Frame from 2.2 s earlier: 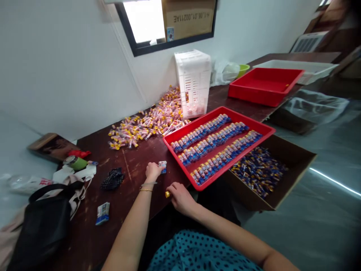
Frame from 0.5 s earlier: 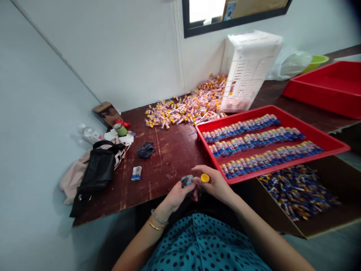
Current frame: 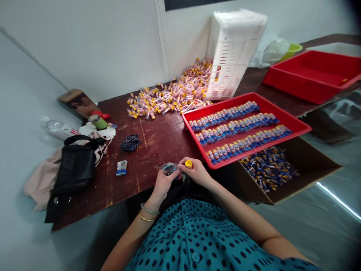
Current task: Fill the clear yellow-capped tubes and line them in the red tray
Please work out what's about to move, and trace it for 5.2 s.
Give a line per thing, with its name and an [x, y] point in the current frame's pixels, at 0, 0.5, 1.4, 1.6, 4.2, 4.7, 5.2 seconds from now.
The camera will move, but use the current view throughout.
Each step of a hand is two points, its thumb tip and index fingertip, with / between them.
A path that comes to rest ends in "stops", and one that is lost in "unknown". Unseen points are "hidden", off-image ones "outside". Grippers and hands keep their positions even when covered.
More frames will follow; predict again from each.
stack of blue label sleeves: [170, 169] [170, 172] [169, 170] [171, 171] [179, 170] [152, 175] [138, 169]
clear yellow-capped tube: [188, 165] [191, 162] [185, 157] [186, 163] hidden hidden hidden
left hand: [182, 170]/[180, 170] [180, 171]/[179, 170] [183, 174]/[176, 172] [184, 175]/[179, 173] [186, 167]/[185, 167] [156, 168]/[160, 169] [141, 163]/[145, 164]
right hand: [179, 166]/[179, 168] [182, 164]/[185, 167] [187, 150]/[185, 147] [187, 157]/[189, 153] [265, 109]/[266, 105] [159, 115]/[158, 116] [154, 125]/[156, 125]

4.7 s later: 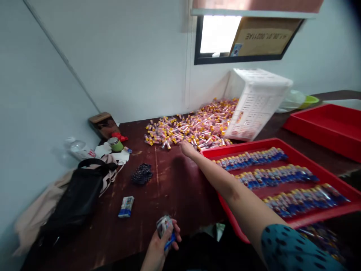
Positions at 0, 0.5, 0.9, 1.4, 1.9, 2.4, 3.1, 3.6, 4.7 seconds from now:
stack of blue label sleeves: [166, 230] [149, 216] [167, 222] [178, 243] [191, 246] [197, 236] [204, 233] [205, 232] [179, 225]
clear yellow-capped tube: hidden [174, 155] [184, 213] [215, 219] [222, 232] [230, 221] [218, 241] [220, 241] hidden
left hand: [172, 221]/[175, 220] [155, 208]/[158, 208] [182, 223]/[179, 220] [197, 252]/[190, 243] [212, 258]/[202, 251] [216, 249]/[206, 240] [218, 239]/[215, 232] [222, 239]/[217, 231] [188, 223]/[189, 226]
right hand: [179, 147]/[177, 147] [172, 157]/[174, 157] [182, 222]/[182, 219] [226, 220]/[220, 206] [231, 228]/[223, 217] [239, 214]/[231, 204] [222, 245]/[218, 231] [223, 245]/[220, 236] [184, 149]/[181, 149]

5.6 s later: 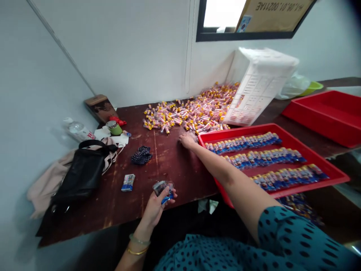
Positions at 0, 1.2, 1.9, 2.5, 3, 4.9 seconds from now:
stack of blue label sleeves: [163, 191] [181, 192] [184, 193] [194, 197] [194, 195] [162, 188]
clear yellow-capped tube: [182, 139] [199, 174] [202, 185] [203, 198] [202, 198] hidden
left hand: [169, 188]/[171, 187] [193, 195]/[187, 194] [199, 200]/[193, 199] [205, 199]/[203, 199] [206, 198]/[203, 197] [167, 183]/[169, 184]
right hand: [181, 141]/[178, 139] [199, 183]/[195, 179] [212, 182]/[207, 174] [205, 201]/[205, 192] [207, 198]/[206, 192] [180, 140]/[178, 138]

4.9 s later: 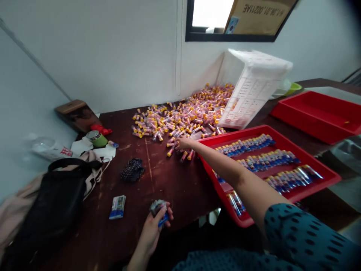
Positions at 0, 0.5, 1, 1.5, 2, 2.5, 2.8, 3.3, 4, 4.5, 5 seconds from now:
stack of blue label sleeves: [160, 212] [158, 223] [171, 206] [178, 191] [178, 201] [184, 206] [193, 212] [198, 210] [184, 214] [168, 215] [183, 212]
clear yellow-capped tube: hidden [170, 149] [189, 200] [196, 187] [198, 187] [204, 198] [205, 210] [211, 212] hidden hidden hidden
clear yellow-capped tube: [184, 156] [184, 156] [184, 156] [184, 156] [184, 156] [184, 156] [184, 156] [184, 156] [184, 156] [185, 179] [195, 191]
left hand: [167, 207]/[168, 205] [166, 215]/[168, 215] [182, 205]/[178, 202] [190, 190]/[186, 188] [191, 203]/[185, 202] [199, 212]/[193, 208] [206, 214]/[203, 209] [210, 213]/[208, 208] [192, 210]/[193, 209] [179, 211]/[178, 209] [197, 214]/[194, 211]
right hand: [175, 149]/[173, 146] [170, 150]/[168, 151] [187, 205]/[186, 202] [194, 187]/[193, 186] [203, 183]/[200, 182] [208, 189]/[204, 183] [206, 206]/[204, 201] [213, 207]/[210, 200] [205, 168]/[200, 166] [184, 185]/[180, 182] [199, 205]/[200, 207]

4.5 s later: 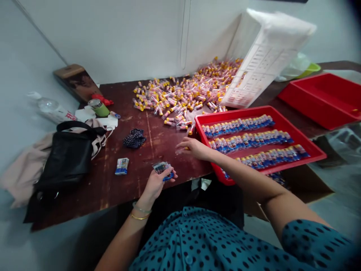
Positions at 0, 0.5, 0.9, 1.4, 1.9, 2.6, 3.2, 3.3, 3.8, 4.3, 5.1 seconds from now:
stack of blue label sleeves: [164, 170] [177, 168] [179, 167] [184, 170] [187, 172] [190, 173] [192, 171] [192, 170] [186, 172] [179, 173] [172, 167]
clear yellow-capped tube: [181, 150] [191, 159] [204, 154] [206, 151] [202, 164] [202, 167] [201, 172] [201, 172] [243, 157] hidden hidden
clear yellow-capped tube: hidden hidden hidden hidden hidden hidden hidden hidden hidden [186, 126] [187, 160]
left hand: [173, 167]/[173, 168] [188, 170]/[186, 169] [193, 173]/[187, 172] [199, 176]/[191, 174] [201, 181]/[193, 179] [202, 179]/[198, 178] [206, 174]/[202, 173] [206, 174]/[203, 173] [196, 170]/[196, 172] [187, 170]/[188, 172] [184, 166]/[181, 165]
right hand: [180, 150]/[177, 148] [191, 163]/[192, 165] [212, 150]/[207, 146] [215, 148]/[208, 143] [211, 156]/[205, 152] [210, 160]/[207, 154] [207, 171]/[204, 166] [207, 171]/[204, 167] [245, 152]/[244, 143] [190, 130]/[187, 129] [184, 165]/[185, 166]

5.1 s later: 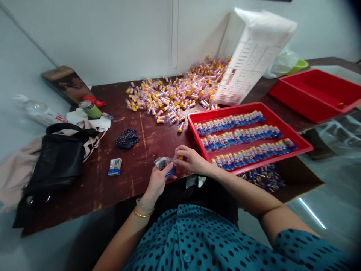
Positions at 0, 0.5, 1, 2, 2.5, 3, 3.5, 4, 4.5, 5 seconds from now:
stack of blue label sleeves: [164, 165] [168, 171] [178, 171] [182, 172] [173, 174] [159, 168] [174, 169] [176, 170] [183, 171] [183, 171]
clear yellow-capped tube: [178, 157] [192, 151] [188, 165] [217, 151] hidden hidden hidden hidden hidden hidden
clear yellow-capped tube: [181, 127] [181, 127] [181, 127] [181, 127] [181, 127] [175, 147] [191, 161] [195, 160] [194, 171] [218, 153]
left hand: [175, 164]/[173, 163] [181, 175]/[175, 174] [188, 174]/[186, 173] [190, 170]/[192, 168] [181, 171]/[182, 172] [167, 165]/[168, 164] [185, 170]/[181, 170] [190, 176]/[184, 174] [194, 172]/[193, 173] [192, 169]/[194, 167]
right hand: [175, 162]/[176, 164] [197, 147]/[196, 144] [191, 159]/[190, 157] [221, 147]/[220, 140] [195, 135]/[191, 133] [176, 146]/[172, 146] [190, 160]/[188, 160] [202, 153]/[198, 149] [194, 170]/[193, 164] [225, 146]/[224, 141]

